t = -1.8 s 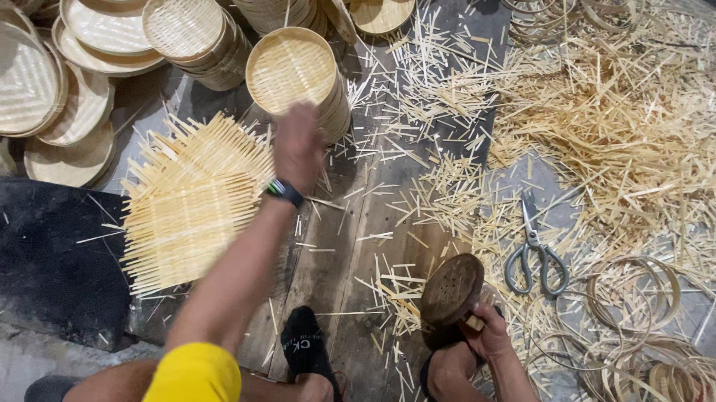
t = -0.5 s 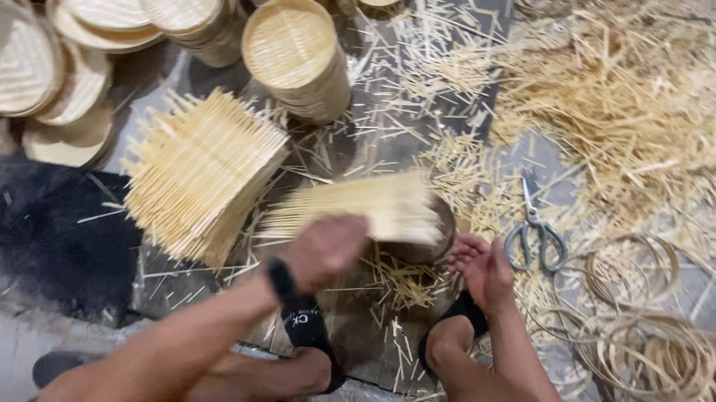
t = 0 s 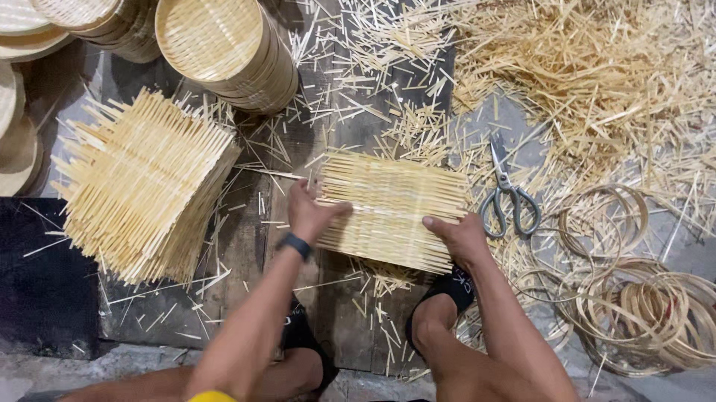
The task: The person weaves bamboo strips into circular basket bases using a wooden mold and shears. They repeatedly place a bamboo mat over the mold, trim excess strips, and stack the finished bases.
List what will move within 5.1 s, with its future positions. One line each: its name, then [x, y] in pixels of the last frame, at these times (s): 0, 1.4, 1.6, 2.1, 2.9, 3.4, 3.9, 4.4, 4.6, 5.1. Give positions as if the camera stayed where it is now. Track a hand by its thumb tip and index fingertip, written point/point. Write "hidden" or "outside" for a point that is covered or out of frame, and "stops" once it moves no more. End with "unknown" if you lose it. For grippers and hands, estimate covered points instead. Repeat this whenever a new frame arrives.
thin bamboo ring: hidden hidden hidden [668, 316] [472, 365] [432, 302] [408, 234] [401, 218] [396, 205] [397, 194]
left hand: [351, 210]/[320, 186] [383, 253]/[402, 217] [384, 254]/[406, 218] [410, 251]/[414, 212] [421, 211]/[440, 264] [380, 174]/[404, 218] [376, 158]/[372, 183] [347, 144]/[363, 170] [347, 142]/[344, 165] [355, 173]/[353, 169]
right hand: [426, 223]/[430, 210] [432, 218]/[439, 208] [507, 212]/[527, 206] [631, 266]/[638, 259] [436, 281]/[443, 269] [408, 232]/[420, 213] [486, 179]/[474, 210] [479, 172]/[458, 187] [469, 177]/[450, 187] [439, 192]/[441, 184]

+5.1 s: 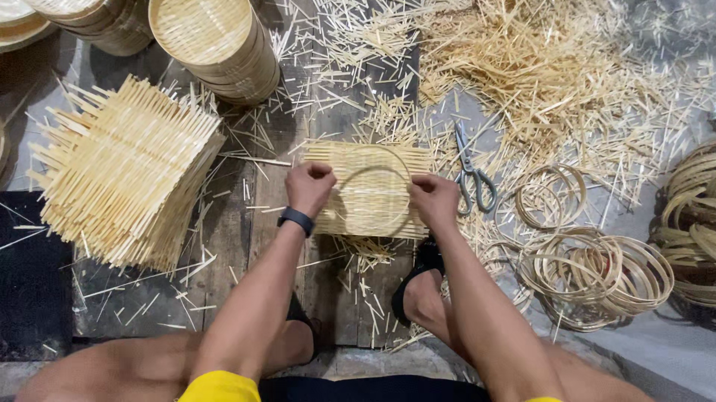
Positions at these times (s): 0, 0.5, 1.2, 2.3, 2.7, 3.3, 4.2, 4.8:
round dark wooden mold: hidden hidden hidden hidden hidden hidden [386, 191] [364, 191]
woven bamboo mat: [369, 190] [369, 190] [369, 190] [378, 175] [372, 165] [374, 172] [384, 179] [373, 179]
left hand: [333, 172]/[330, 168] [331, 183]/[326, 178] [333, 186]/[328, 181] [371, 150]/[372, 147] [371, 149]/[370, 149] [372, 140]/[359, 156] [373, 189]/[382, 177] [383, 199]/[345, 169]
right hand: [410, 186]/[412, 180] [404, 187]/[409, 180] [408, 187]/[412, 181] [360, 218]/[367, 173] [379, 161]/[382, 140] [383, 144]/[382, 150] [526, 157]/[538, 164] [457, 210]/[476, 195]

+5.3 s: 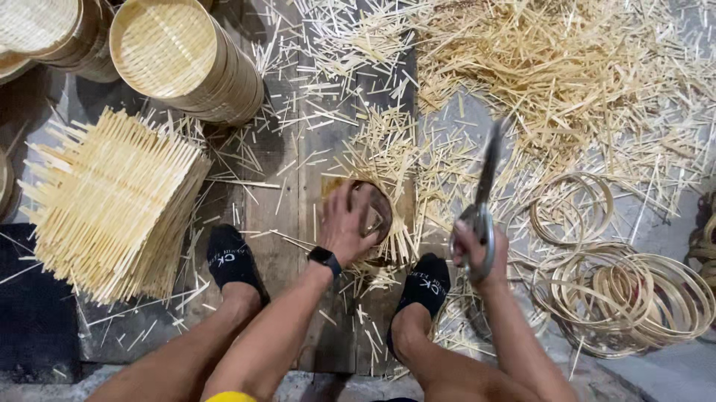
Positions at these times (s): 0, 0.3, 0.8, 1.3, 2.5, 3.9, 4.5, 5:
round dark wooden mold: [367, 212] [361, 213] [369, 213] [377, 216] [379, 218] [377, 223] [380, 230] [379, 232]
woven bamboo mat: [365, 212] [358, 213] [367, 208] [373, 212] [373, 216] [371, 223] [374, 228] [372, 231]
grey-handled metal shears: [482, 210] [401, 243] [427, 234] [429, 212] [439, 211] [434, 217] [422, 215] [416, 213]
left hand: [375, 234]/[362, 187] [369, 236]/[346, 193] [384, 237]/[353, 194] [385, 240]/[363, 192] [377, 247]/[380, 197] [390, 250]/[376, 196] [379, 247]/[367, 197] [367, 254]/[385, 209]
right hand: [455, 227]/[458, 235] [388, 253]/[396, 259] [427, 247]/[449, 236] [431, 225]/[457, 211] [449, 220]/[463, 211] [434, 231]/[461, 215] [430, 225]/[449, 212] [433, 230]/[453, 214]

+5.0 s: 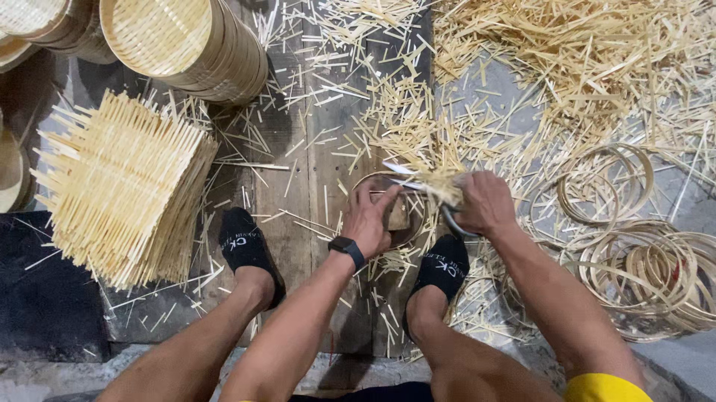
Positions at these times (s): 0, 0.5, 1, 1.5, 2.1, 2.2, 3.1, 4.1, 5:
round dark wooden mold: [394, 210] [387, 210] [390, 214] [398, 225] [393, 225] [392, 224] [383, 207] [424, 238] [418, 228]
woven bamboo mat: [387, 209] [381, 210] [390, 214] [398, 223] [393, 225] [392, 224] [382, 208] [350, 193] outside
thin bamboo ring: hidden hidden [390, 214] [398, 223] [393, 225] [392, 224] [382, 208] [350, 193] outside
grey-handled metal shears: [434, 189] [429, 185] [502, 167] stops
left hand: [382, 233]/[400, 186] [398, 239]/[405, 196] [386, 184]/[360, 163] [401, 188]/[398, 181] [365, 218]/[357, 215] [365, 216]/[357, 214] [364, 219]/[365, 217] [319, 160]/[316, 173] [168, 66]/[172, 46]
right hand: [452, 207]/[474, 189] [447, 199]/[465, 183] [485, 200]/[518, 179] [425, 207]/[431, 208] [427, 219]/[432, 222] [427, 217]/[432, 222] [419, 220]/[421, 216] [455, 238]/[434, 209] [450, 231]/[433, 209]

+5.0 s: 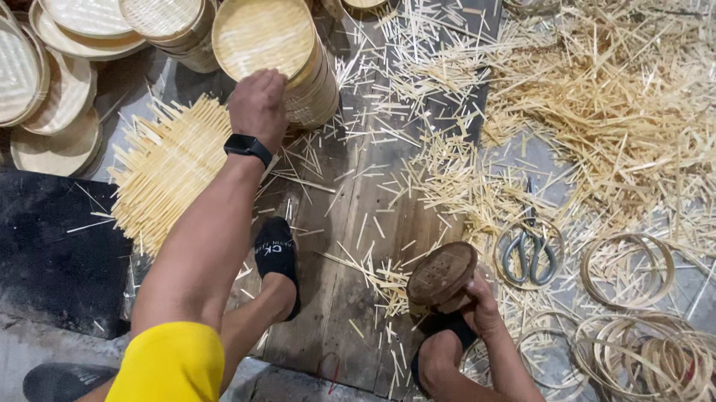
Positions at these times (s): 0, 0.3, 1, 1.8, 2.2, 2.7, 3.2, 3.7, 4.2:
round dark wooden mold: [442, 275] [440, 274] [429, 269] [389, 246] stops
woven bamboo mat: [263, 37] [268, 39] [268, 42] [268, 42] [279, 56] [289, 56] [284, 48] stops
thin bamboo ring: [263, 37] [268, 39] [268, 42] [268, 42] [279, 56] [288, 56] [280, 39] stops
woven bamboo mat: [179, 170] [179, 170] [179, 170] [179, 170] [179, 170] [179, 170] [195, 174] [167, 143] [320, 160]
left hand: [275, 92]/[285, 78] [277, 94]/[286, 88] [330, 146]/[335, 129] [244, 87]/[236, 90] [236, 20]/[237, 12] [252, 18]/[260, 40] [249, 180]/[214, 136] [167, 156]/[168, 162] [264, 204]/[269, 205]
right hand: [472, 283]/[456, 262] [471, 281]/[455, 262] [463, 275]/[442, 259] [442, 184]/[446, 163] [305, 32]/outside [313, 28]/[309, 10] [457, 204]/[464, 186] [504, 294]/[500, 283] [487, 262]/[466, 263]

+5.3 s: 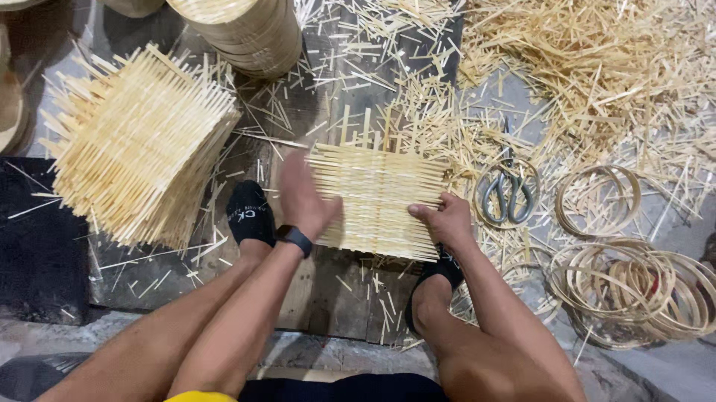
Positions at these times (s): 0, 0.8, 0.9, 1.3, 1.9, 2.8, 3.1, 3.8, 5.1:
woven bamboo mat: [375, 201] [387, 201] [387, 199] [392, 204] [383, 208] stops
thin bamboo ring: [507, 193] [507, 193] [512, 196] [519, 197] [494, 179] [457, 296] [442, 251] [405, 203] [387, 191]
left hand: [348, 207]/[338, 176] [372, 251]/[397, 210] [373, 250]/[398, 210] [399, 229]/[398, 192] [405, 144]/[423, 133] [398, 157]/[399, 225] [380, 148]/[404, 195] [366, 131]/[345, 157] [349, 180]/[344, 174]
right hand: [412, 209]/[420, 203] [501, 225]/[505, 226] [502, 232]/[505, 232] [519, 231]/[519, 226] [566, 298]/[668, 156] [421, 240]/[427, 239] [436, 194]/[445, 170] [473, 159]/[482, 211] [427, 192]/[433, 188]

